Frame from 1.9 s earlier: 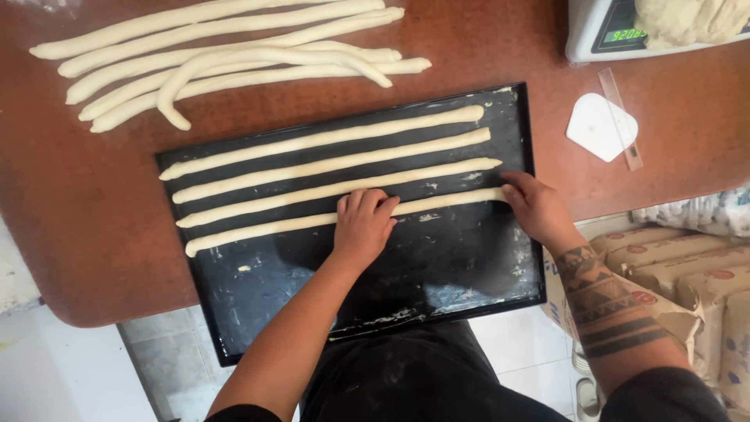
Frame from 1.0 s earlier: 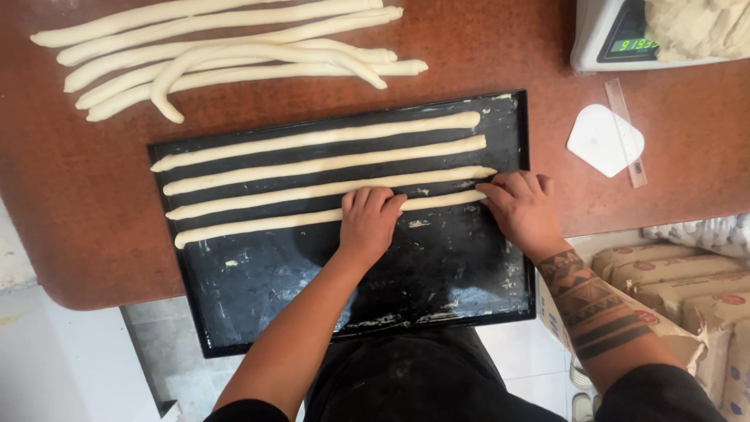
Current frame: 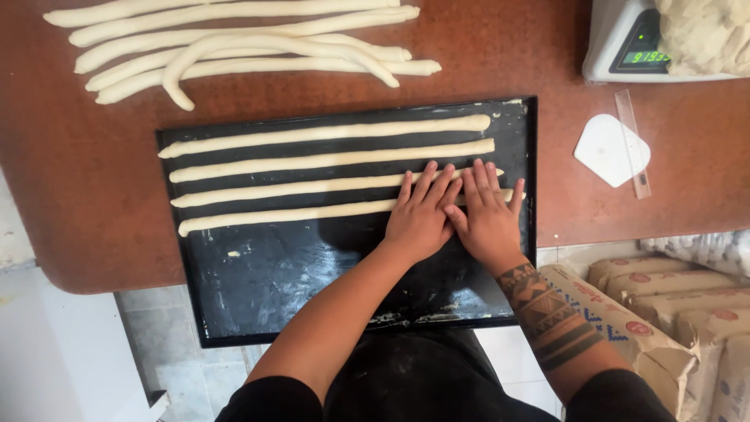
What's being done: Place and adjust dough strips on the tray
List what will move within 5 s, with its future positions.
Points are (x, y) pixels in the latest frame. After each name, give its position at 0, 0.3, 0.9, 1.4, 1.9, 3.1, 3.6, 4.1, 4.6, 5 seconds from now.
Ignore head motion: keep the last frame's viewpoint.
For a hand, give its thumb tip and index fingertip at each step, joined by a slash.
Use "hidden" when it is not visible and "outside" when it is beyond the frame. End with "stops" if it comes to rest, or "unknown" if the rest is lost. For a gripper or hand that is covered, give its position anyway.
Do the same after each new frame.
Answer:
long dough strip: (349, 210) (358, 211) (379, 217) (393, 228) (404, 218) stops
shorter dough strip: (267, 41) (267, 41) (267, 41) (267, 41) (333, 50) (195, 288) (344, 287) (357, 263) (352, 252) (333, 252)
left hand: (454, 220)/(459, 179) (427, 246)/(433, 207) (388, 246)/(385, 212) (302, 247)/(289, 216) (275, 258)/(263, 229) (277, 262)/(286, 259) (300, 269)/(301, 268) (289, 255)/(302, 236) (292, 248)/(295, 237) (289, 245)/(289, 236)
right hand: (446, 207)/(466, 169) (459, 236)/(476, 196) (425, 242)/(442, 203) (370, 257)/(367, 218) (443, 85)/(466, 63) (528, 211)/(529, 196) (500, 265)/(517, 264) (502, 260)/(503, 249) (395, 245)/(393, 228) (390, 242)/(383, 224)

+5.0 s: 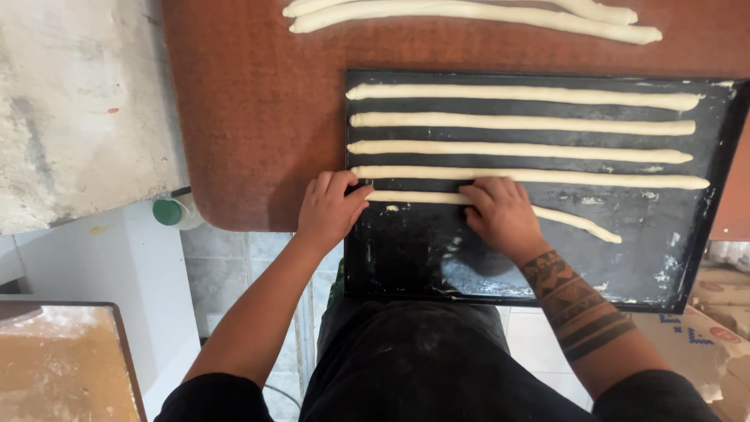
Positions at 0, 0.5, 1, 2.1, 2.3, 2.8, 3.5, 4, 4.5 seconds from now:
shorter dough strip: (480, 200) (483, 199) (494, 199) (547, 206) (549, 208) (565, 206) (575, 227) (542, 235) (502, 228)
left hand: (363, 200)/(366, 191) (355, 201)/(362, 188) (458, 214)/(472, 197) (480, 204)/(486, 195) (481, 202)/(486, 196) (527, 248)/(553, 213) (501, 246)/(508, 205) (407, 229)/(410, 199) (350, 200)/(353, 192)
right hand: (468, 211)/(465, 190) (525, 224)/(537, 200) (573, 241)/(582, 226) (571, 211)/(575, 197) (576, 210)/(578, 200) (583, 216)/(588, 195) (511, 242)/(530, 203) (501, 232)/(524, 197) (458, 229)/(470, 194)

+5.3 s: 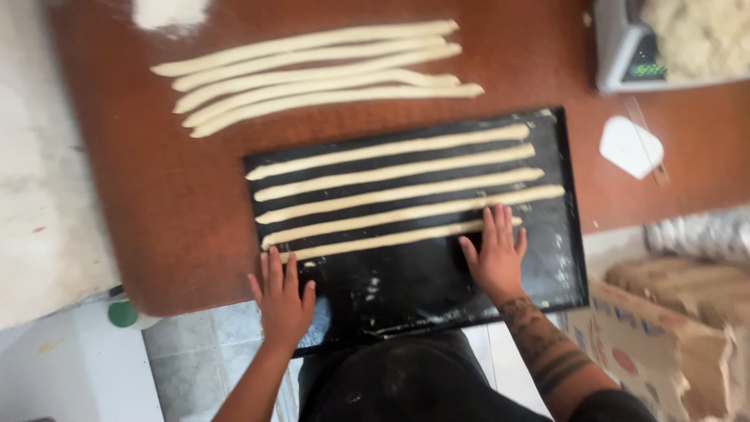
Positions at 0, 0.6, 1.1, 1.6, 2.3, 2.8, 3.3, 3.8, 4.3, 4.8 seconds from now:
shorter dough strip: (393, 239) (455, 199) stops
long dough strip: (335, 96) (361, 69) (398, 41) (499, 119) (508, 221) (482, 238) (474, 232) (469, 222) stops
left hand: (312, 282)/(292, 254) (319, 374)/(293, 365) (301, 205)/(277, 185) (310, 137)/(306, 138) (366, 272)/(370, 265) (363, 272)/(371, 259) (355, 260)/(357, 250) (352, 251)/(351, 243) (349, 252)/(346, 242) (354, 250)/(354, 232)
right hand: (462, 240)/(488, 209) (478, 82)/(495, 66) (441, 66)/(441, 60) unknown

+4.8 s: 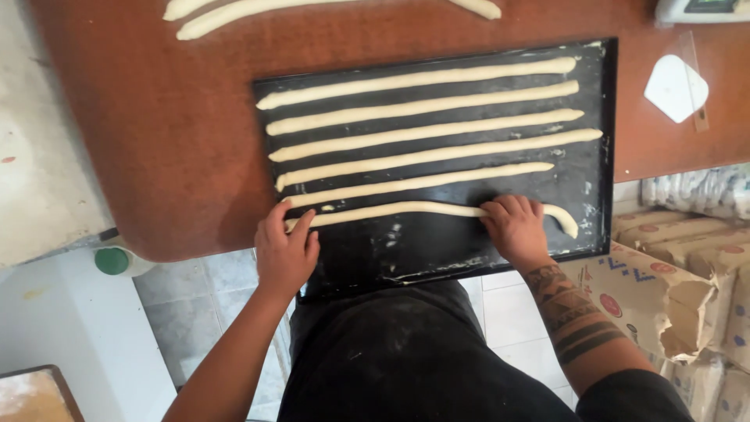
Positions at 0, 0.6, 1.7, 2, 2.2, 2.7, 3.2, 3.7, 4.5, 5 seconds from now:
long dough strip: (436, 207) (419, 212) (430, 216) (423, 213) (428, 213) (447, 217) (467, 211) (489, 217) stops
long dough strip: (334, 0) (334, 0) (334, 0) (334, 0) (334, 0) (334, 0) (334, 0) outside outside (508, 249)
left hand: (314, 230)/(314, 212) (427, 225)/(432, 208) (380, 220)/(381, 208) (382, 220)/(385, 206) (424, 222)/(433, 210) (471, 238)/(488, 208) (390, 243)/(383, 215) (331, 276)/(318, 252) (306, 89)/(286, 64) (373, 282)/(367, 280)
right hand: (484, 221)/(485, 206) (518, 238)/(523, 217) (458, 209)/(454, 200) (464, 209)/(459, 198) (486, 206)/(484, 190) (523, 208)/(516, 191) (503, 200)/(502, 181) (465, 15)/outside outside (592, 236)/(595, 238)

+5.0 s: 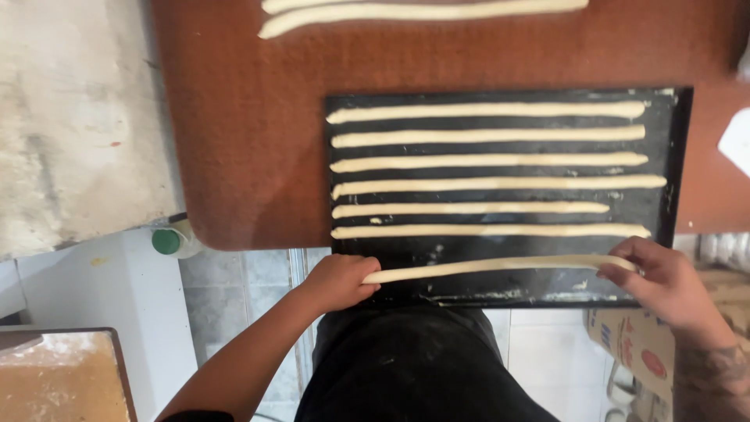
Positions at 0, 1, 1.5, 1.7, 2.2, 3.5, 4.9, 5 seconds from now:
long dough strip: (504, 264) (500, 253) (492, 246) (486, 245) (474, 247) (451, 253) (499, 238) (467, 241)
left hand: (373, 286)/(368, 282) (359, 267)/(359, 257) (358, 255)/(358, 242) (353, 255)/(353, 241) (337, 259)/(334, 241) (491, 247)/(496, 237) (361, 223)/(354, 197) (332, 131)/(324, 109)
right hand: (606, 267)/(610, 270) (456, 259)/(454, 247) (455, 249)/(453, 237) (473, 254)/(470, 237) (519, 254)/(522, 239) (546, 248)/(545, 236) (484, 253)/(490, 225) (488, 262)/(496, 239)

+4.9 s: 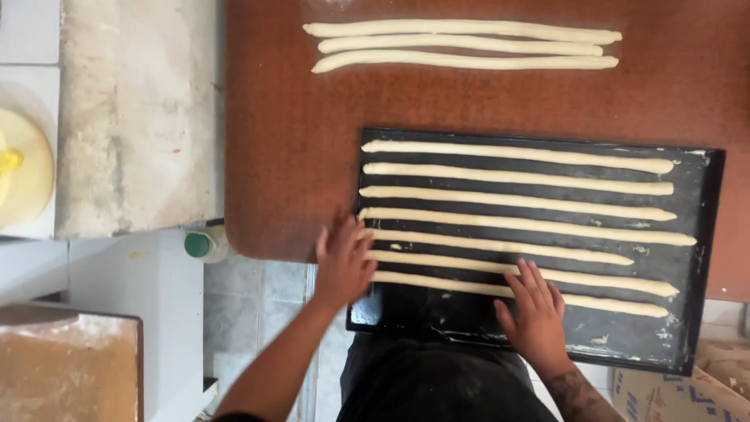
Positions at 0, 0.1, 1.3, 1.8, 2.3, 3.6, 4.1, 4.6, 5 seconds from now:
long dough strip: (511, 292) (477, 289) stops
long dough strip: (464, 61) (464, 61) (434, 106) (468, 199) (475, 317) (499, 297) stops
left hand: (375, 257)/(372, 231) (359, 166)/(353, 146) (363, 120)/(367, 128) (345, 238)/(336, 230) (363, 323)/(366, 305) (361, 285)/(361, 272) stops
right hand: (498, 305)/(506, 277) (502, 316)/(512, 292) (497, 90)/(504, 74) (583, 200)/(578, 192) (584, 349)/(582, 328) (448, 292)/(443, 281) (450, 290)/(444, 279) (418, 293)/(411, 274) (413, 287)/(405, 275)

